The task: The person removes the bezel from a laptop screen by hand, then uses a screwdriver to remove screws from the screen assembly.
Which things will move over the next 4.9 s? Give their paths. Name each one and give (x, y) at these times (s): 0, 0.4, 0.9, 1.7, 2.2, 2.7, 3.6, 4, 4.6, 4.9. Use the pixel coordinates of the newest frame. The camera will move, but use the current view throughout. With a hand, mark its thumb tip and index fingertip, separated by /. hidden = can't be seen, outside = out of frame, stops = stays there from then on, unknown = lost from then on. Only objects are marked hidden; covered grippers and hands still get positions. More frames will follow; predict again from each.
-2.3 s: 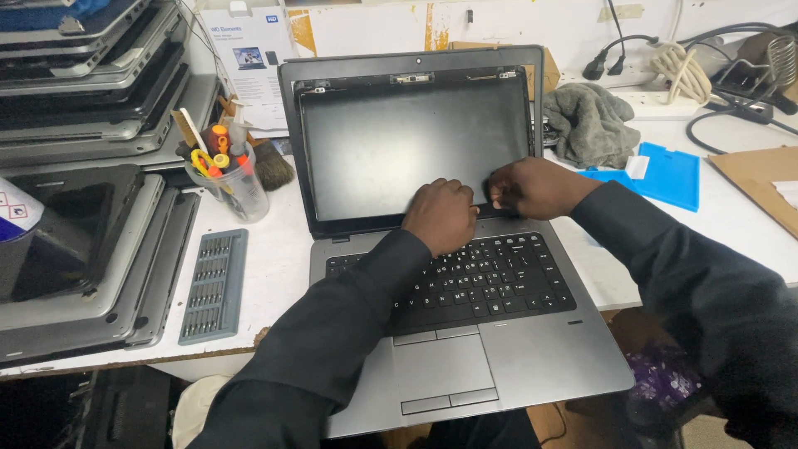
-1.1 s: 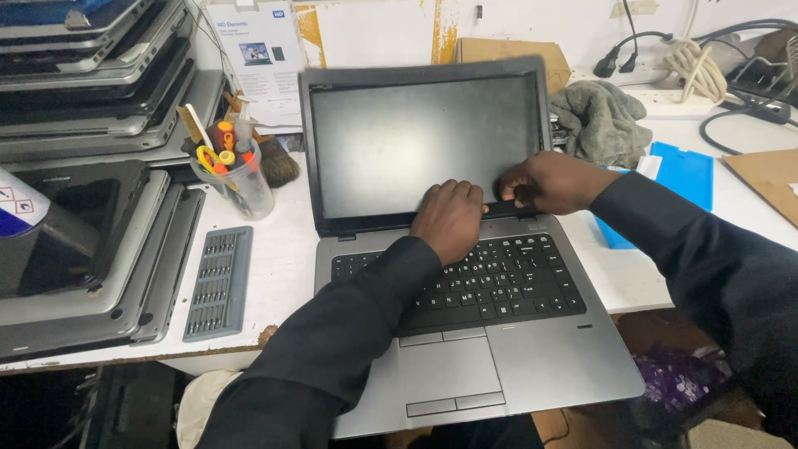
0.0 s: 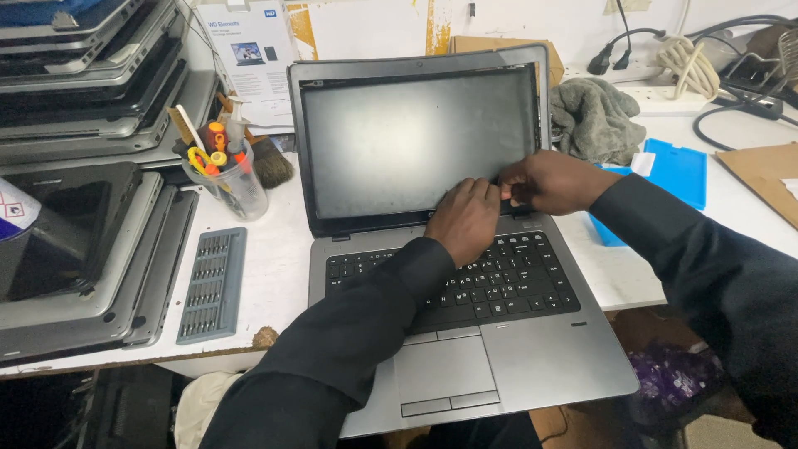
black laptop screen bezel: (421, 142) (433, 132) (424, 134) (423, 132) (421, 132) (418, 132) (410, 132) (403, 137) stops
left hand: (490, 207)/(488, 205) (402, 220)/(394, 215) (365, 210)/(374, 213) (339, 212)/(345, 213) (331, 217)/(341, 215) (329, 215)/(340, 215) (330, 212)/(340, 220) (333, 219)/(339, 219) (326, 202)/(360, 164) (328, 193)/(362, 165)
right hand: (514, 198)/(506, 196) (474, 213)/(467, 201) (427, 210)/(423, 209) (376, 215)/(375, 214) (374, 214)/(370, 214) (371, 211)/(368, 206) (360, 214)/(361, 216) (364, 213)/(361, 217) (359, 214)/(355, 212) (360, 209)/(354, 205)

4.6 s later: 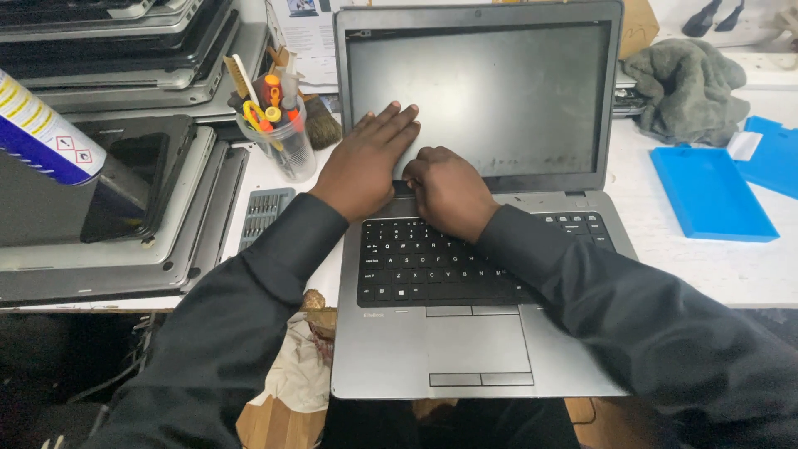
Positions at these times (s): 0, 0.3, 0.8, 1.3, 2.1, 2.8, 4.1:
left hand: (383, 166)/(423, 127) (385, 157)/(423, 129) (392, 170)/(418, 133) (399, 246)/(398, 226) (402, 266)/(387, 232) (400, 267)/(387, 232) (490, 276)/(469, 215)
right hand: (415, 182)/(410, 179) (416, 177)/(410, 172) (415, 177)/(410, 173) (390, 180)/(387, 182) (373, 179)/(377, 183) (378, 179)/(371, 180) (465, 173)/(463, 171)

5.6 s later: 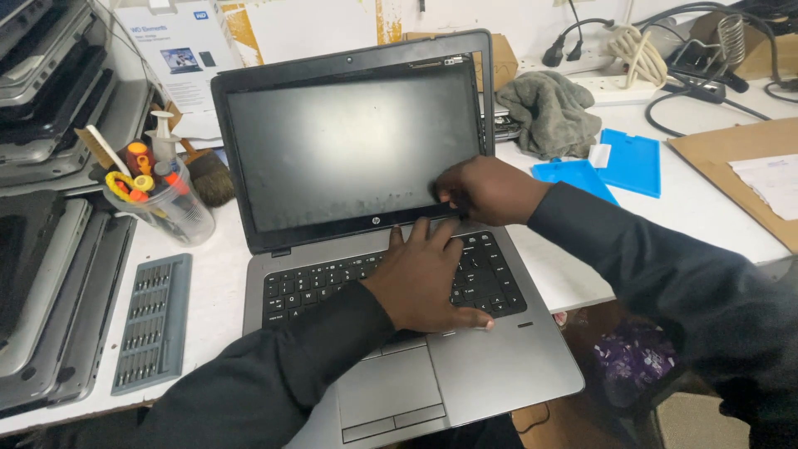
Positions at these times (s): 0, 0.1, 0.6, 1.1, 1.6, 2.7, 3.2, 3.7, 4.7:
black laptop screen bezel: (359, 143) (354, 143) (355, 140) (363, 150) (361, 150) (367, 143) (326, 117) (369, 125) (598, 33)
left hand: (490, 318)/(459, 245) (493, 321)/(462, 247) (496, 319)/(461, 244) (499, 321)/(466, 247) (497, 327)/(464, 245) (460, 202)/(451, 207) (429, 161)/(440, 156) (471, 178)/(468, 182) (462, 242)/(492, 220)
right hand: (451, 203)/(442, 201) (452, 204)/(442, 199) (449, 200)/(447, 196) (459, 203)/(449, 203) (466, 202)/(455, 203) (454, 278)/(462, 248) (450, 295)/(447, 245) (456, 282)/(456, 242) (568, 217)/(580, 154)

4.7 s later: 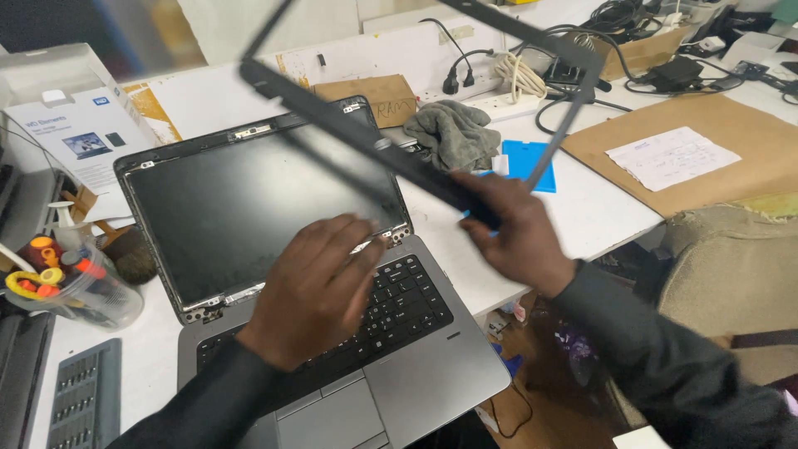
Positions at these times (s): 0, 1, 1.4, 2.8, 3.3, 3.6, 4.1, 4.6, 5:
black laptop screen bezel: (430, 81) hidden hidden (520, 183) stops
orange and red screwdriver: (47, 253) (47, 253) (47, 253) (47, 253) (47, 253) (47, 253) (47, 253) (47, 253) (24, 239)
left hand: (369, 269)/(388, 245) (275, 345)/(278, 320) (275, 341)/(280, 319) (196, 322)/(213, 289) (275, 354)/(242, 318) (271, 356)/(240, 319) (279, 355)/(243, 320) (290, 406)/(274, 355) (278, 448)/(267, 388)

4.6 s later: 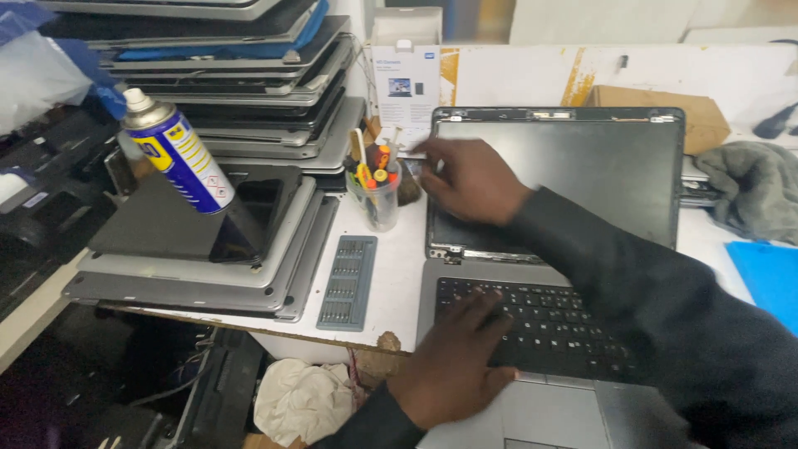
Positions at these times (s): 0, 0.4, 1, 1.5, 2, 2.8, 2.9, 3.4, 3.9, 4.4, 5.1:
orange and red screwdriver: (383, 158) (380, 148) (540, 275) (543, 290) (545, 290) (558, 274) (570, 273) (608, 290) (615, 308) (647, 268) (721, 251)
small metal screwdriver bit: hidden hidden hidden hidden hidden hidden (505, 303) (541, 323) (551, 325) (588, 283) (649, 256)
left hand: (514, 373)/(509, 322) (505, 403)/(502, 346) (433, 344)/(447, 336) (342, 238)/(354, 231) (348, 237)/(353, 237) (439, 294)/(453, 274) (489, 317)/(502, 299) (527, 331)/(540, 318) (538, 331)/(552, 307) (543, 297)/(552, 268) (599, 273)/(607, 261)
right hand: (423, 179)/(419, 166) (377, 146)/(385, 145) (549, 241)/(533, 244) (545, 263)/(533, 253) (546, 264)/(533, 254) (559, 271)/(549, 240) (575, 278)/(565, 240) (609, 298)/(609, 264) (612, 318)/(613, 308) (638, 274)/(632, 255) (710, 260)/(733, 233)

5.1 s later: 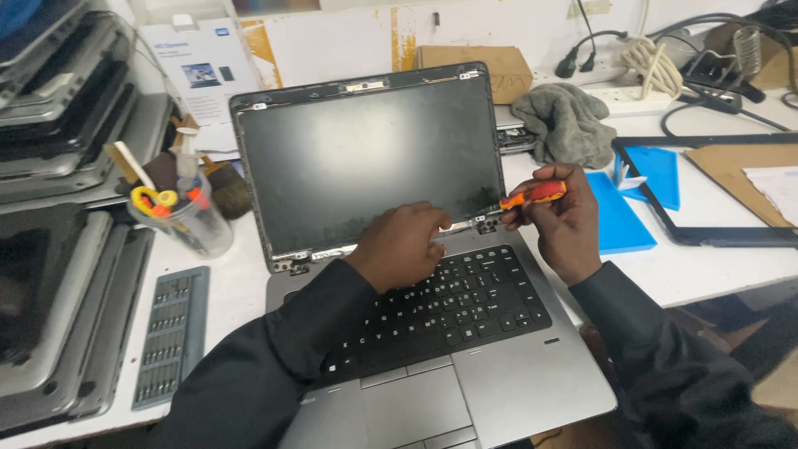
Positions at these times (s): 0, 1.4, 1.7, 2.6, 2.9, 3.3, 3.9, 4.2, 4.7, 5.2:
orange and red screwdriver: (531, 196) (499, 214) (487, 217) (504, 211) (502, 217) (496, 214) (502, 215) (507, 214) (522, 221) (542, 139)
small metal screwdriver bit: (479, 215) hidden hidden hidden hidden hidden hidden hidden (486, 218) (485, 148)
left hand: (438, 243)/(444, 229) (461, 232)/(462, 227) (461, 232)/(462, 229) (461, 233)/(463, 230) (461, 234)/(463, 231) (462, 232)/(464, 231) (461, 234)/(462, 231) (461, 234)/(462, 231) (462, 232)/(469, 192) (422, 188)/(434, 177)
right hand: (525, 207)/(537, 177) (497, 218)/(488, 212) (495, 229)/(477, 222) (502, 218)/(492, 209) (501, 218)/(491, 209) (512, 222)/(487, 209) (513, 221)/(492, 210) (512, 215)/(496, 206) (522, 218)/(512, 209) (527, 141)/(539, 120)

